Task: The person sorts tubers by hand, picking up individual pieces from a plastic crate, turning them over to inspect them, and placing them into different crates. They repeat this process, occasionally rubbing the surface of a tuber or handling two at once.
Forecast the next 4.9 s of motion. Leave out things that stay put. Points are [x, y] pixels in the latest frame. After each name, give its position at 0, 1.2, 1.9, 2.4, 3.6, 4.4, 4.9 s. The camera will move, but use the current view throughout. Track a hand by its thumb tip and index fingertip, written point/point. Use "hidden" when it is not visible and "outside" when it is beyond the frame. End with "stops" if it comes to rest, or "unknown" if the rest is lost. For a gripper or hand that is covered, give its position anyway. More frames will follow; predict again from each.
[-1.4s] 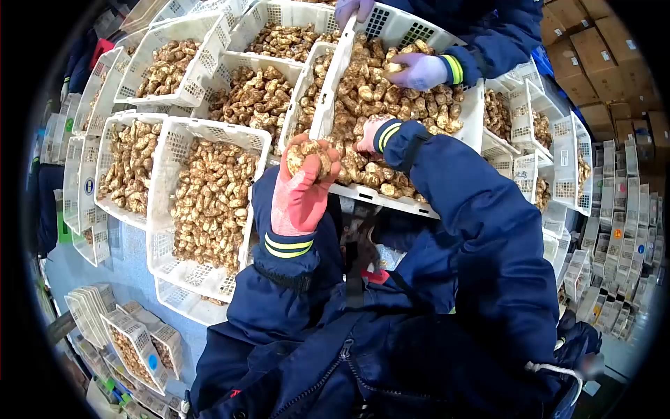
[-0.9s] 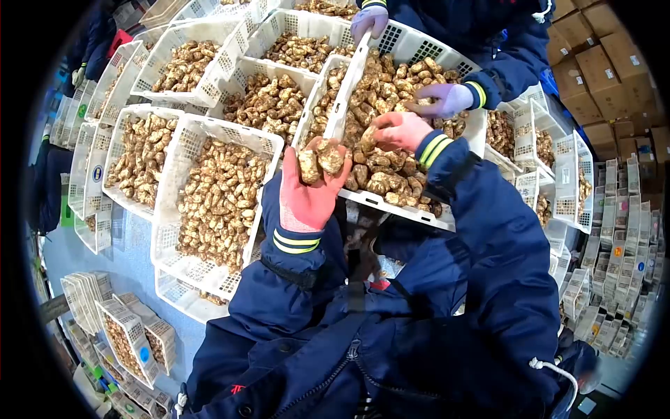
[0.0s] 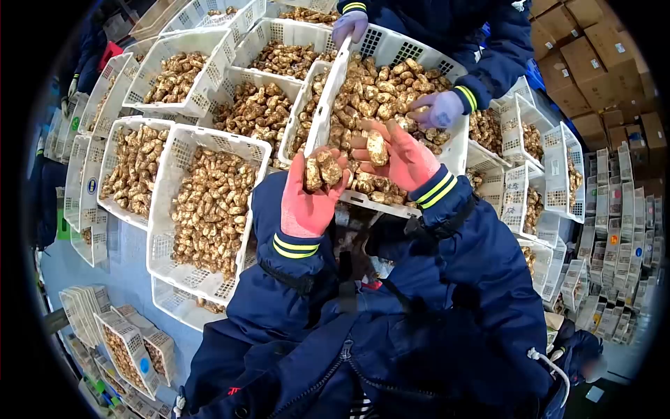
plump mottled tuber: [330, 169] [325, 160] [323, 158] [328, 159] [351, 176] [412, 200] [512, 146]
pale oblong tuber: [377, 148] [317, 188] [309, 195] [313, 197] hidden hidden hidden
left hand: [295, 155]/[323, 146] [287, 155]/[308, 141] [278, 157]/[305, 138] [284, 158]/[310, 139] [324, 166]/[336, 148] [395, 185]/[402, 175] [383, 174]/[393, 174]
right hand: [391, 119]/[364, 124] [367, 175]/[363, 166] [396, 142]/[383, 133] [386, 152]/[367, 132] [347, 189]/[351, 147] [417, 207]/[410, 180] [517, 144]/[516, 143]

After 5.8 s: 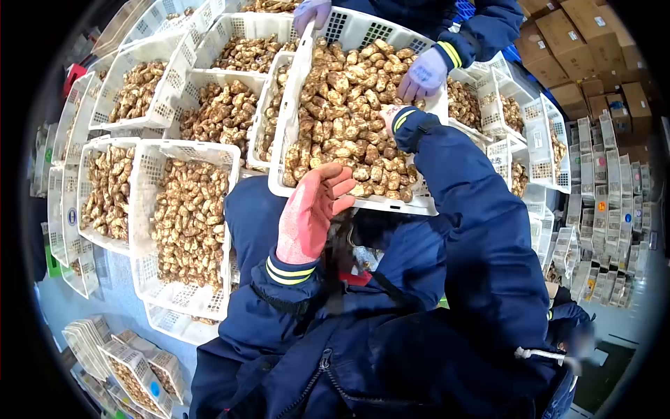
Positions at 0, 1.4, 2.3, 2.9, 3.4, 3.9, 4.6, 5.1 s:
large brown-capped tuber: hidden [346, 193] [354, 185] [355, 190] [350, 198] [352, 208] [339, 187] [366, 195]
left hand: [310, 171]/[337, 164] [318, 174]/[342, 169] [371, 199]/[369, 183] [361, 208]/[375, 194] [376, 210]/[376, 193] [374, 220]/[372, 194] [356, 192]/[355, 175] [351, 191]/[360, 178]
right hand: [388, 126]/[382, 113] [384, 161]/[372, 142] [378, 160]/[361, 146] [386, 164]/[371, 152] [369, 189]/[357, 172] [365, 182]/[355, 174] [380, 175]/[369, 174] [398, 185]/[390, 175]

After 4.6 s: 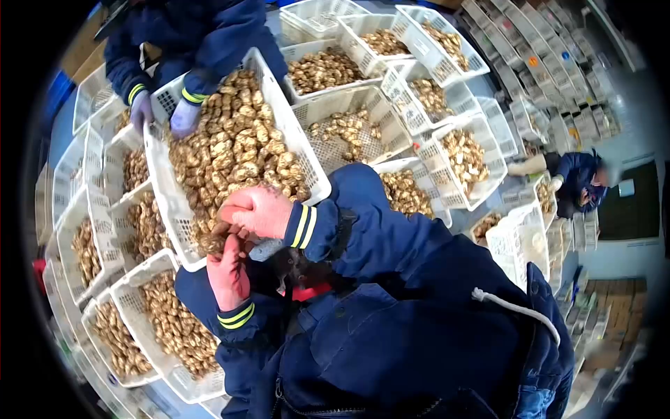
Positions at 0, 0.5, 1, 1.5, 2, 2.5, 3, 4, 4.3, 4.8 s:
large brown-capped tuber: [213, 243] [240, 233] [232, 226] [234, 218] [218, 231] [231, 233] [226, 232] [223, 232] [219, 233] [214, 232]
left hand: [231, 235]/[228, 220] [225, 239]/[230, 221] [227, 232]/[229, 220] [222, 235]/[226, 213] [224, 234]/[236, 216] [215, 236]/[238, 225] [204, 237]/[220, 220] [214, 236]/[223, 220] [229, 242]/[230, 218] [217, 234]/[221, 220]
right hand: [227, 215]/[225, 218] [256, 206]/[249, 201] [243, 233]/[235, 209] [244, 222]/[240, 201] [249, 235]/[252, 224] [248, 246]/[256, 230] [263, 247]/[260, 240] [257, 242]/[258, 230] [248, 243]/[255, 227] [262, 247]/[250, 233]

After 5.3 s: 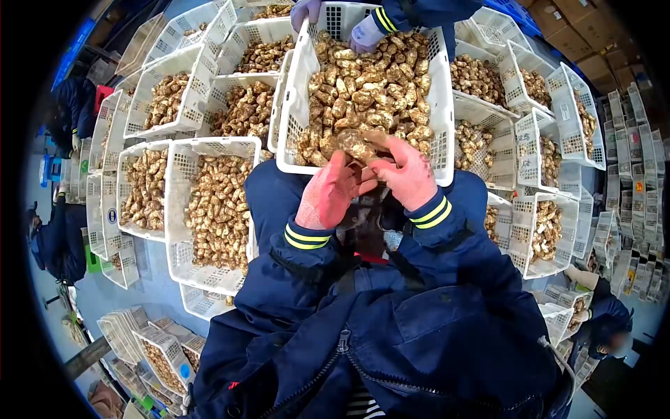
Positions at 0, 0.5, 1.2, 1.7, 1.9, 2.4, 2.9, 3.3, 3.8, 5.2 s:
large brown-capped tuber: [356, 146] [358, 157] [348, 162] [356, 165] [360, 165] [386, 153] [517, 191] hidden hidden hidden
cream mottled tuber: hidden hidden hidden hidden hidden hidden hidden hidden [385, 147] [324, 175]
left hand: [335, 150]/[359, 147] [335, 153]/[342, 135] [367, 168]/[362, 145] [369, 172]/[364, 156] [371, 179]/[369, 167] [380, 182]/[368, 150] [378, 172]/[381, 161] [370, 169]/[377, 160] [364, 161]/[368, 145] [313, 145]/[323, 128]
right hand: [374, 160]/[369, 133] [377, 160]/[367, 155] [370, 183]/[372, 183] [385, 167]/[381, 163] [388, 168]/[381, 152] [397, 154]/[389, 129] [515, 186]/[521, 167] [423, 131]/[420, 115] [403, 141]/[396, 121] [372, 84]/[369, 86]

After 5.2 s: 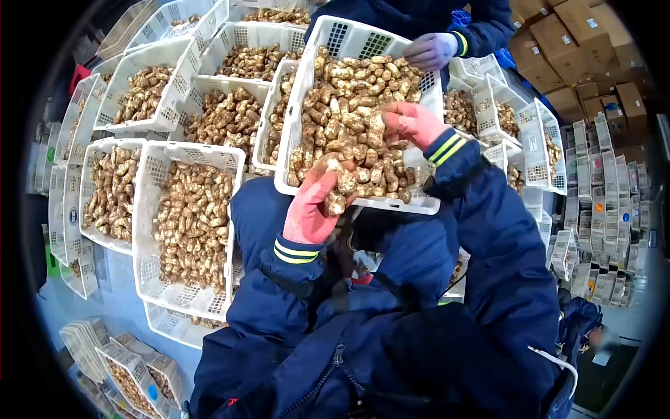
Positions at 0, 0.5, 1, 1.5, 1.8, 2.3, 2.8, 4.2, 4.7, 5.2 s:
cream mottled tuber: [335, 201] [336, 198] [335, 201] [327, 200] [332, 192] [411, 171] [468, 173] hidden hidden hidden
pale slender tuber: [376, 128] [394, 155] [389, 177] [318, 59] hidden hidden hidden hidden hidden hidden
small brown tuber: hidden hidden hidden hidden hidden hidden hidden hidden [295, 162] [278, 175]
left hand: [328, 171]/[335, 152] [311, 164]/[339, 154] [316, 166]/[338, 159] [310, 169]/[327, 160] [302, 176]/[316, 159] [340, 172]/[367, 169] [340, 173]/[360, 171] [303, 163]/[313, 152] [293, 167]/[309, 154] [261, 161]/[283, 147]
right hand: [384, 114]/[376, 113] [400, 159]/[376, 137] [394, 172]/[376, 164] [344, 42]/[335, 50] [326, 199]/[325, 156] [414, 174]/[405, 150] [463, 169]/[469, 158] [335, 136]/[329, 127] [347, 118]/[339, 109] [333, 119]/[314, 101]

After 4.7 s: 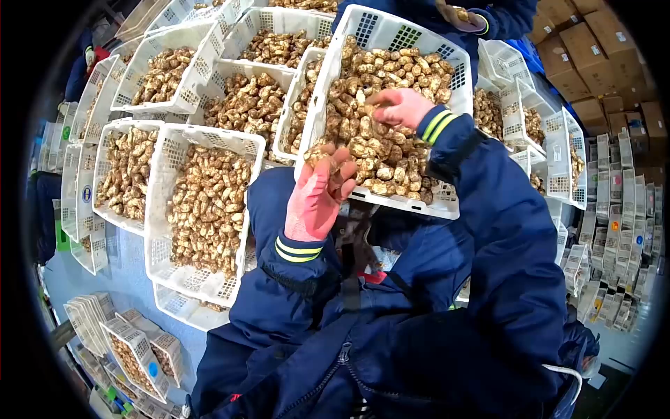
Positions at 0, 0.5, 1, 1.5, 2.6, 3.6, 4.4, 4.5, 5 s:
small brown tuber: [317, 155] [299, 167] [290, 168] [315, 172] [331, 176] hidden hidden hidden hidden
tan oblong tuber: hidden [354, 108] [304, 163] [330, 167] [345, 172] [340, 179] [330, 177] [328, 176] [358, 185]
brown oblong tuber: hidden hidden hidden [395, 139] [394, 154] [332, 202] [318, 194] [316, 192] [347, 198]
long mottled tuber: hidden hidden hidden hidden hidden [402, 138] [453, 158] [493, 168] [445, 166]
left hand: [314, 160]/[332, 148] [281, 153]/[305, 138] [272, 155]/[293, 137] [299, 156]/[322, 143] [316, 157]/[342, 147] [325, 158]/[348, 154] [313, 163]/[327, 154] [305, 159]/[325, 152] [342, 164]/[366, 164]
right hand: [374, 113]/[366, 102] [360, 114]/[340, 93] [335, 161]/[344, 153] [417, 129]/[386, 119] [394, 153]/[373, 137] [424, 131]/[399, 112] [468, 139]/[451, 128] [505, 151]/[493, 140] [459, 149]/[439, 137]

